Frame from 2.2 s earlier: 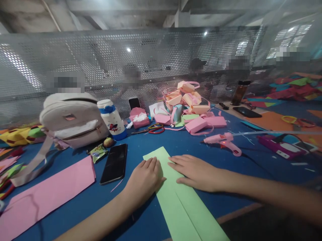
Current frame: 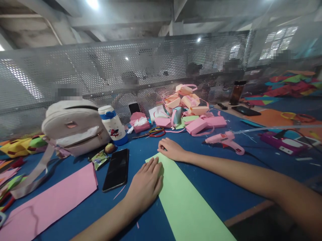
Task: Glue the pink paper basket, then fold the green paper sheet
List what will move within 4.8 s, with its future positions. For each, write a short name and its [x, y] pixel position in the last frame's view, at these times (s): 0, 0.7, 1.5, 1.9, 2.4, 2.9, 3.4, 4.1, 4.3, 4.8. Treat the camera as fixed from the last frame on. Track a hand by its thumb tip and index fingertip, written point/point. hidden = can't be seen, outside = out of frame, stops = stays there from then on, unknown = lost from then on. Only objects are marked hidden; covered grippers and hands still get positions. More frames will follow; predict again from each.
green paper sheet: [183, 199] [183, 199] [178, 192] [172, 179] [177, 182] [178, 189] [179, 185] [178, 186] [177, 187] [178, 191]
left hand: [159, 176]/[162, 166] [168, 186]/[178, 173] [192, 235]/[203, 211] [179, 215]/[189, 202] [181, 240]/[197, 203] [175, 208]/[186, 186] outside/[203, 203] outside/[209, 212] outside/[209, 214] [174, 187]/[184, 171]
right hand: [158, 150]/[160, 151] [159, 151]/[159, 151] [160, 147]/[158, 147] [173, 204]/[154, 189] [172, 166]/[165, 151] [166, 159]/[166, 144] [167, 158]/[163, 145] [158, 179]/[148, 161] [153, 168]/[147, 153] [150, 153]/[144, 143]

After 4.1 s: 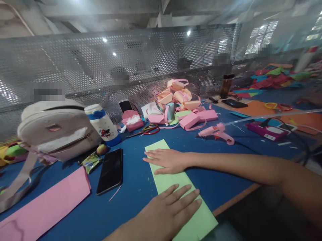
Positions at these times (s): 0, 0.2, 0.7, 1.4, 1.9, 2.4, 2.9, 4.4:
green paper sheet: [174, 181] [173, 182] [174, 186] [173, 181] [174, 184] [175, 182] [173, 182] [159, 176]
left hand: outside/[204, 202] outside/[204, 204] [170, 182]/[179, 166] outside/[218, 223] [163, 172]/[173, 166] [161, 173]/[168, 162] [158, 170]/[163, 162] [151, 184]/[153, 185]
right hand: [154, 176]/[143, 159] [149, 166]/[142, 151] [145, 151]/[138, 141] [144, 145]/[136, 136] [147, 137]/[137, 131] [164, 152]/[156, 147] [162, 150]/[157, 142] [178, 168]/[183, 168]

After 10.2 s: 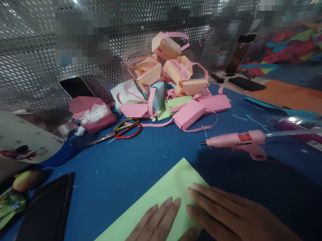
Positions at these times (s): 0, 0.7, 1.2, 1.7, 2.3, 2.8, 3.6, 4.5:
green paper sheet: [151, 211] [140, 229] [134, 240] [134, 239] [134, 239] outside outside outside
right hand: [214, 229]/[190, 211] outside/[186, 215] outside/[191, 225] outside/[191, 225] outside/[191, 210] outside/[182, 221] outside/[221, 211] outside

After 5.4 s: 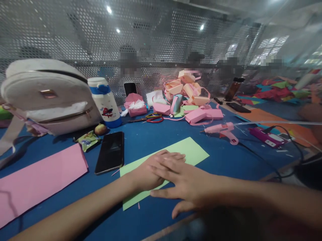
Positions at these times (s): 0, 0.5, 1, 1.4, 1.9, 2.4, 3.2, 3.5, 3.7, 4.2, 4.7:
green paper sheet: [163, 166] [163, 166] [161, 168] [161, 166] [165, 164] [164, 166] [168, 167] [173, 160] [158, 181] [177, 125] [174, 127]
right hand: [169, 222]/[151, 195] outside/[124, 212] [160, 196]/[145, 164] [189, 163]/[180, 143] [191, 161]/[183, 141] [190, 162]/[184, 142] [186, 173]/[179, 158] [190, 158]/[192, 156] [206, 143]/[208, 138] [212, 118]/[195, 118] [204, 120]/[198, 122]

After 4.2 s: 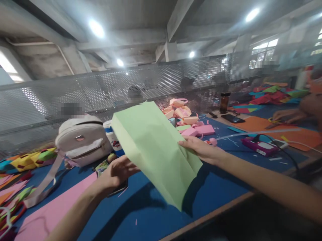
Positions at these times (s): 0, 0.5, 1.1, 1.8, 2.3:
green paper sheet: [157, 151] [157, 152] [153, 143] [161, 184] [163, 174]
right hand: [177, 143]/[172, 143] [175, 144]/[177, 144] [173, 145]/[171, 133] [162, 163]/[154, 146] [177, 164]/[178, 163]

